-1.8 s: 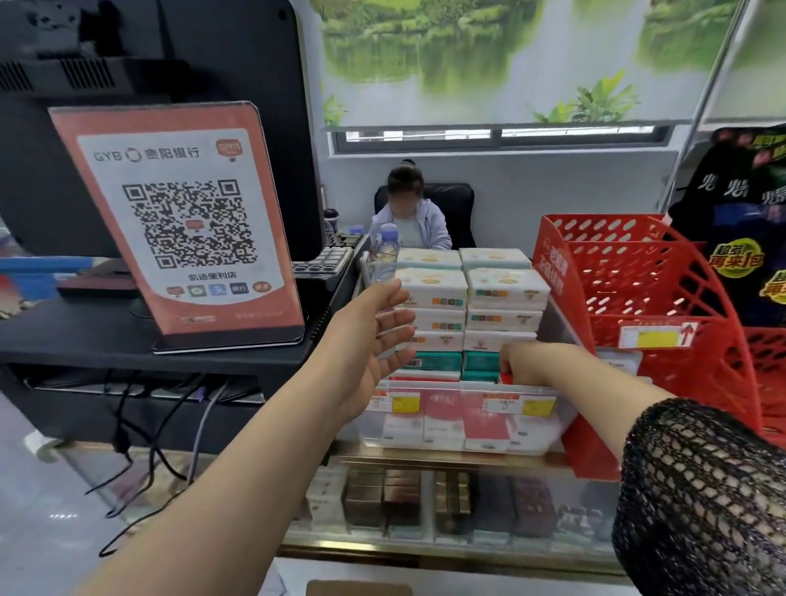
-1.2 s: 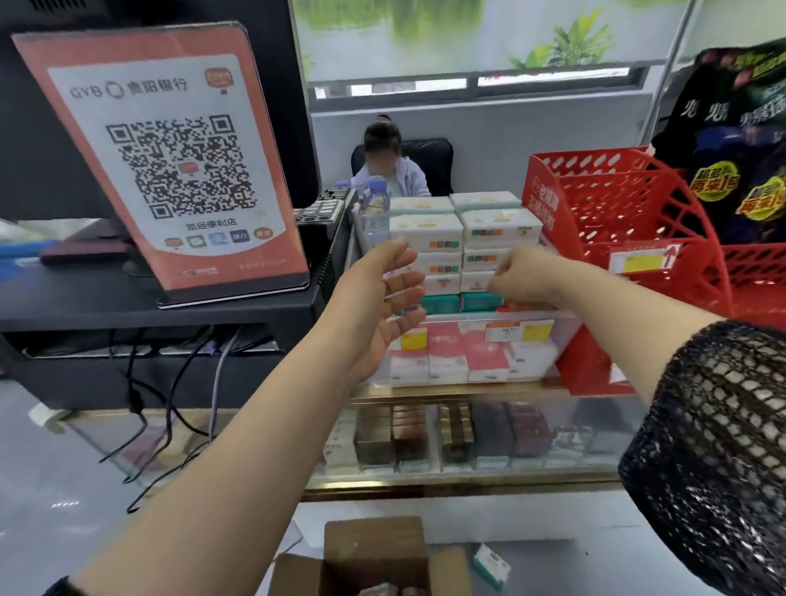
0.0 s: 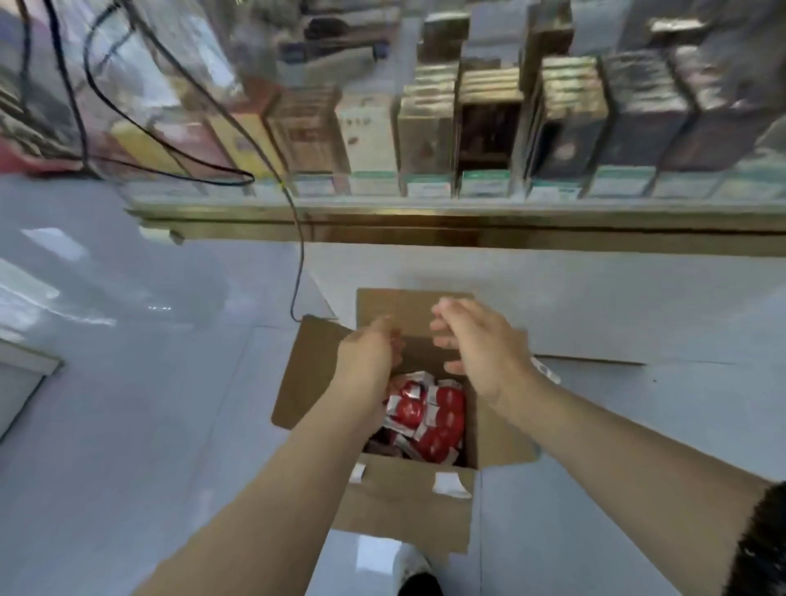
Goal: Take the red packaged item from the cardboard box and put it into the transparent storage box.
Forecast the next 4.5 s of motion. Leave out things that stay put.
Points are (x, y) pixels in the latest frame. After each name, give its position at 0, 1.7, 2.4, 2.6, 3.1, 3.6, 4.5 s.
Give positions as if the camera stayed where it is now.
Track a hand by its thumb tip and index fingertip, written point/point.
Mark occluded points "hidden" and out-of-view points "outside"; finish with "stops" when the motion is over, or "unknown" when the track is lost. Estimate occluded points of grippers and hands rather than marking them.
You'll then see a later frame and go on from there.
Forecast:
red and white tissue pack: hidden (424, 397) (393, 272) (384, 1) hidden outside hidden
left hand: (390, 323)/(405, 331) (416, 387)/(419, 387) (357, 250)/(323, 230) outside unknown
right hand: (439, 294)/(424, 315) (432, 354)/(425, 367) (348, 143)/(358, 149) outside unknown

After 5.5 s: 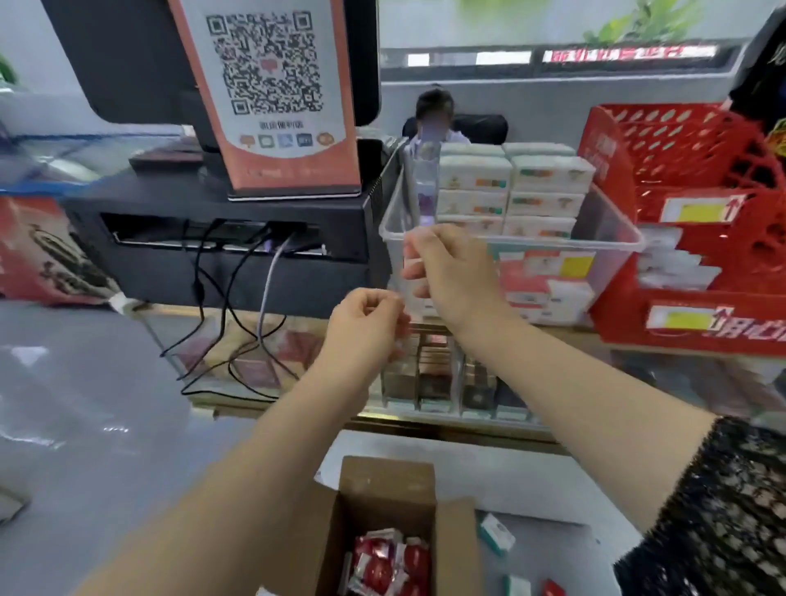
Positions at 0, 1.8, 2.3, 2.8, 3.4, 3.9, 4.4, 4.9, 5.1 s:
red and white tissue pack: hidden hidden hidden (378, 539) (404, 387) (511, 100) (485, 225) hidden hidden
left hand: (395, 296)/(403, 300) (395, 541)/(387, 540) (385, 540)/(383, 547) (379, 529)/(379, 533) (409, 396)/(400, 359) (521, 87)/outside (396, 89)/(378, 22) (396, 112)/(387, 56) (402, 122)/(394, 65)
right hand: (414, 231)/(405, 253) (407, 529)/(410, 529) (402, 526)/(407, 525) (394, 502)/(395, 496) (389, 333)/(416, 280) (495, 39)/outside (466, 207)/(496, 181) (464, 251)/(473, 243) (463, 255)/(464, 253)

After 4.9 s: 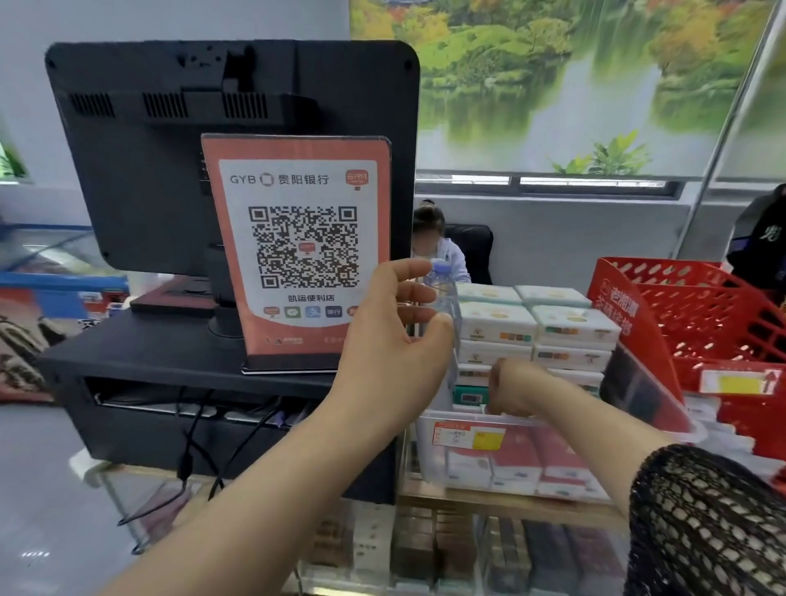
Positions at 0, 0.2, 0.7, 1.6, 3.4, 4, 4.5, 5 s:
red and white tissue pack: hidden hidden hidden hidden outside outside outside (542, 331)
left hand: (447, 312)/(444, 267) (453, 321)/(451, 276) (446, 367)/(447, 330) outside outside outside outside (465, 319)/(448, 325)
right hand: (489, 405)/(496, 392) (488, 409)/(486, 400) (477, 361)/(477, 374) outside outside outside outside/(406, 541) (503, 316)/(532, 246)

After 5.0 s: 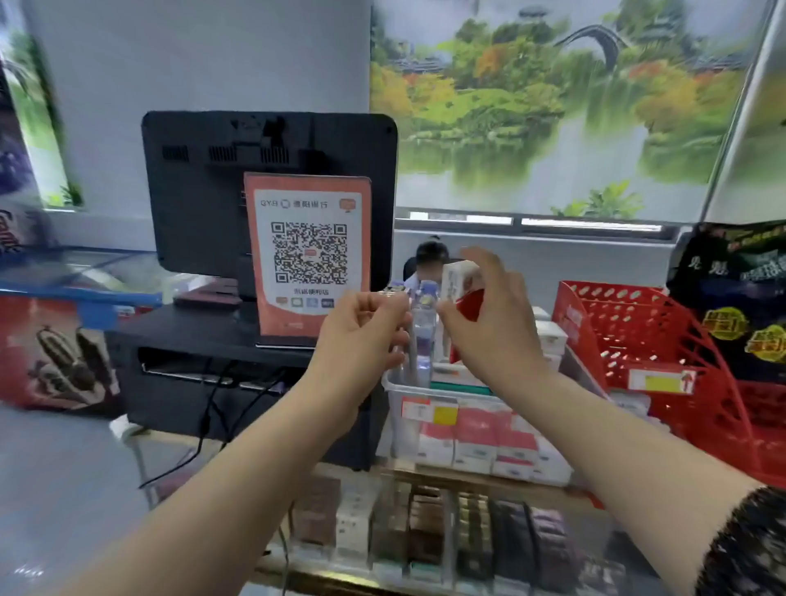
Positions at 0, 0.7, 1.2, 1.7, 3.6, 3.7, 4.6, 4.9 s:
red and white tissue pack: (463, 307) (430, 387) hidden hidden hidden hidden hidden hidden
left hand: (405, 292)/(397, 300) (395, 298)/(397, 298) (401, 306)/(401, 303) (396, 329)/(398, 323) unknown
right hand: (437, 296)/(455, 248) (414, 389)/(447, 372) (419, 389)/(432, 378) (402, 396)/(406, 402) unknown

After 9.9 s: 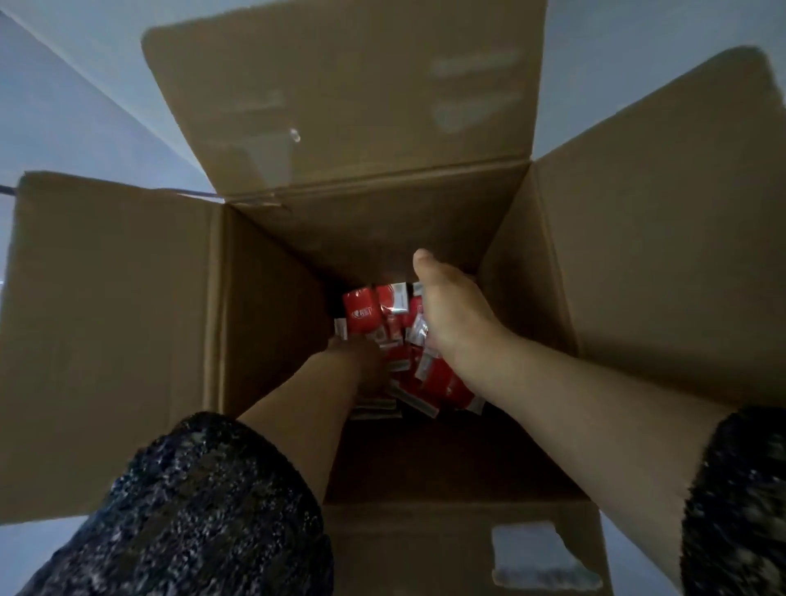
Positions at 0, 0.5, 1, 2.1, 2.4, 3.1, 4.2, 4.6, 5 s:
left hand: (385, 371)/(379, 345) (379, 385)/(381, 346) (344, 343)/(343, 296) unknown
right hand: (418, 241)/(406, 264) (421, 245)/(411, 269) (378, 190)/(357, 236) unknown

